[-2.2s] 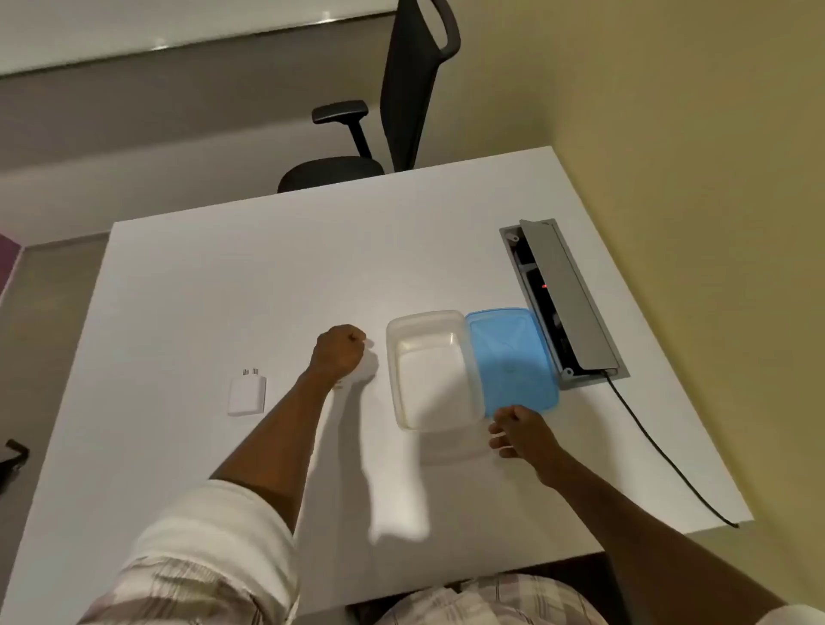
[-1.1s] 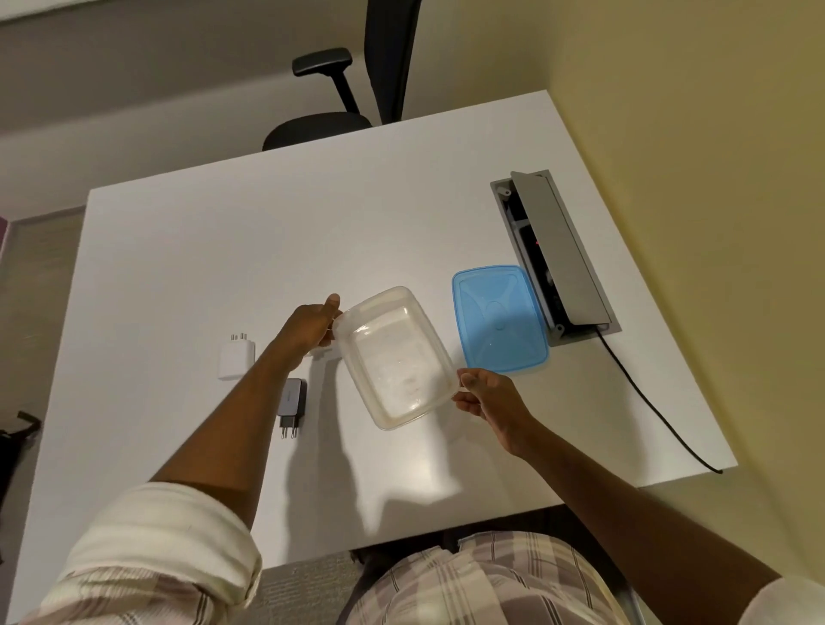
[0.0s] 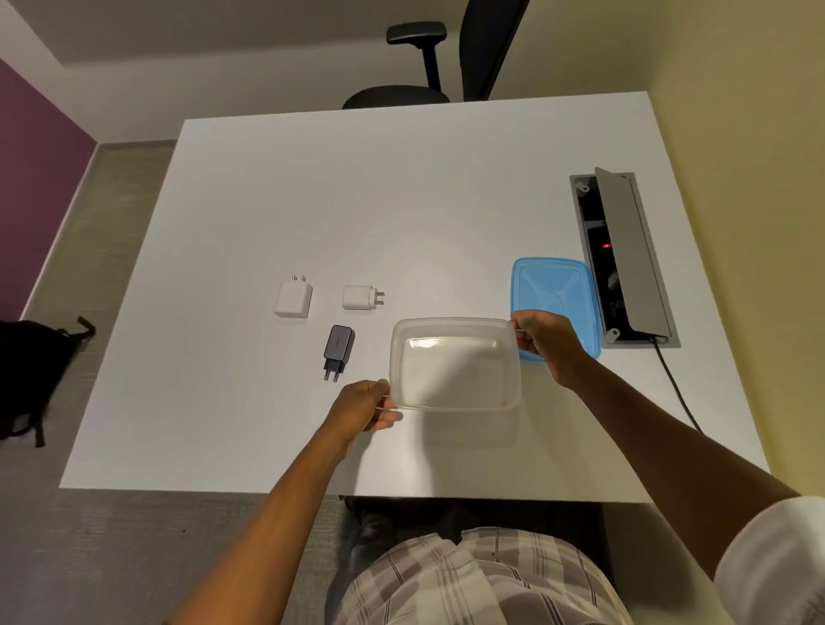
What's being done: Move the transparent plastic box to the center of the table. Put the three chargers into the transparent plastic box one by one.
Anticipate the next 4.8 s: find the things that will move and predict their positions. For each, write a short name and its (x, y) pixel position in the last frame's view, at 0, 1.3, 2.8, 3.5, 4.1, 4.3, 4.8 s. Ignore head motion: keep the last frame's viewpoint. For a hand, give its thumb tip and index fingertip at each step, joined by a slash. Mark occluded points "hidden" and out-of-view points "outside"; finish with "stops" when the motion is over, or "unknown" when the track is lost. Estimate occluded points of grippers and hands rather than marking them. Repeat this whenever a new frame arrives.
black charger: (338, 349) (330, 355) (416, 357) (393, 363) stops
left hand: (386, 384)/(394, 397) (307, 387)/(287, 360) stops
right hand: (518, 323)/(518, 340) (341, 345)/(323, 328) (402, 368)/(431, 356) (370, 323)/(380, 321) (342, 309)/(352, 291) (344, 305)/(345, 292) (356, 311)/(348, 289)

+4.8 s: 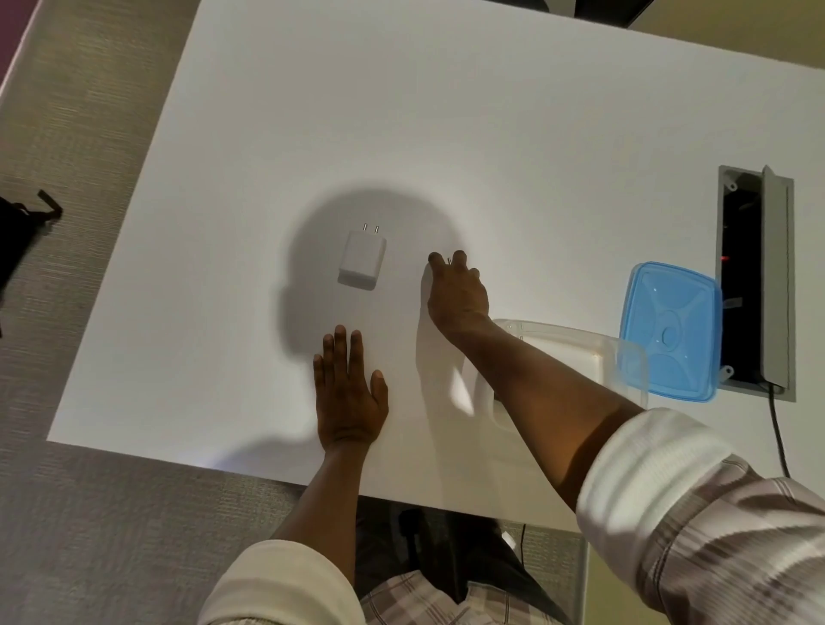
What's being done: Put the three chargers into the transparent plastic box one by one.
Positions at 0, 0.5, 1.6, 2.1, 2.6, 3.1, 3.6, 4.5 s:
small white charger: (465, 284) (497, 298) (535, 384) stops
large white charger: (361, 258) (361, 258) (361, 258) (361, 258) (361, 258) (357, 256) (354, 257) (531, 334)
left hand: (373, 373)/(350, 335) (372, 372)/(348, 335) (374, 372)/(350, 333) (373, 372)/(350, 333) (338, 355)/(328, 316) (321, 345)/(315, 307) (320, 345)/(315, 307) (422, 354)/(416, 311)
right hand: (449, 292)/(439, 259) (485, 322)/(503, 267) (556, 382)/(552, 360) (555, 383)/(554, 353) (497, 335)/(500, 306) (346, 279)/(372, 235) (346, 281)/(364, 240) (513, 365)/(552, 307)

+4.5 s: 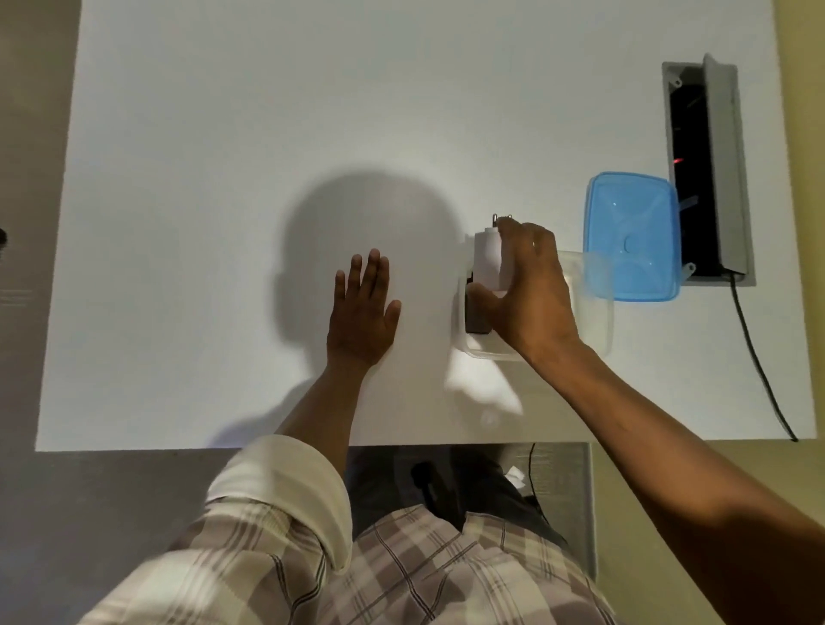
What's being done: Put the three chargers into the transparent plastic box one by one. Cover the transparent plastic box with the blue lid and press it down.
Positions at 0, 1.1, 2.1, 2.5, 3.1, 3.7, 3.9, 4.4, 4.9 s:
blue plastic lid: (632, 237) (632, 237) (632, 237) (632, 237) (637, 244) (655, 199) (657, 185) (633, 204) (561, 297)
large white charger: (491, 258) (534, 310) (544, 314) (544, 314) (544, 314) (544, 314) (544, 314) (544, 314) hidden
left hand: (394, 302)/(380, 261) (415, 303)/(398, 262) (527, 173)/(530, 182) (599, 184)/(601, 174) (629, 203)/(609, 182) (642, 148)/(620, 146) (633, 120)/(603, 125) (560, 123)/(559, 157) (517, 276)/(499, 254)
right hand: (476, 290)/(505, 226) (522, 336)/(547, 303) (694, 270)/(687, 271) (681, 309)/(680, 312) (677, 295)/(673, 297) (713, 250)/(710, 255) (727, 236)/(722, 245) (716, 257)/(718, 271) (600, 350)/(631, 327)

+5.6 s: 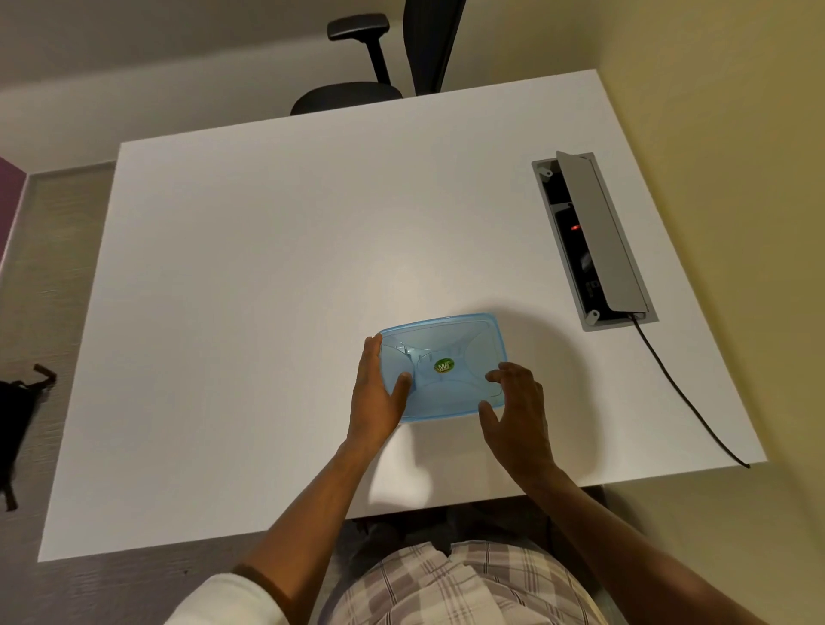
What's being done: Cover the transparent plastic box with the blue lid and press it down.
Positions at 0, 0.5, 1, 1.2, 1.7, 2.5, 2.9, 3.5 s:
left hand: (406, 372)/(386, 332) (409, 367)/(377, 334) (439, 393)/(387, 337) (449, 428)/(397, 345) (441, 434)/(400, 344) (434, 417)/(402, 343) (436, 374)/(410, 333) (434, 357)/(405, 313)
right hand: (483, 408)/(490, 379) (488, 391)/(496, 367) (483, 416)/(495, 379) (486, 427)/(493, 385) (489, 424)/(497, 388) (489, 379)/(511, 346) (480, 375)/(493, 336) (460, 350)/(476, 307)

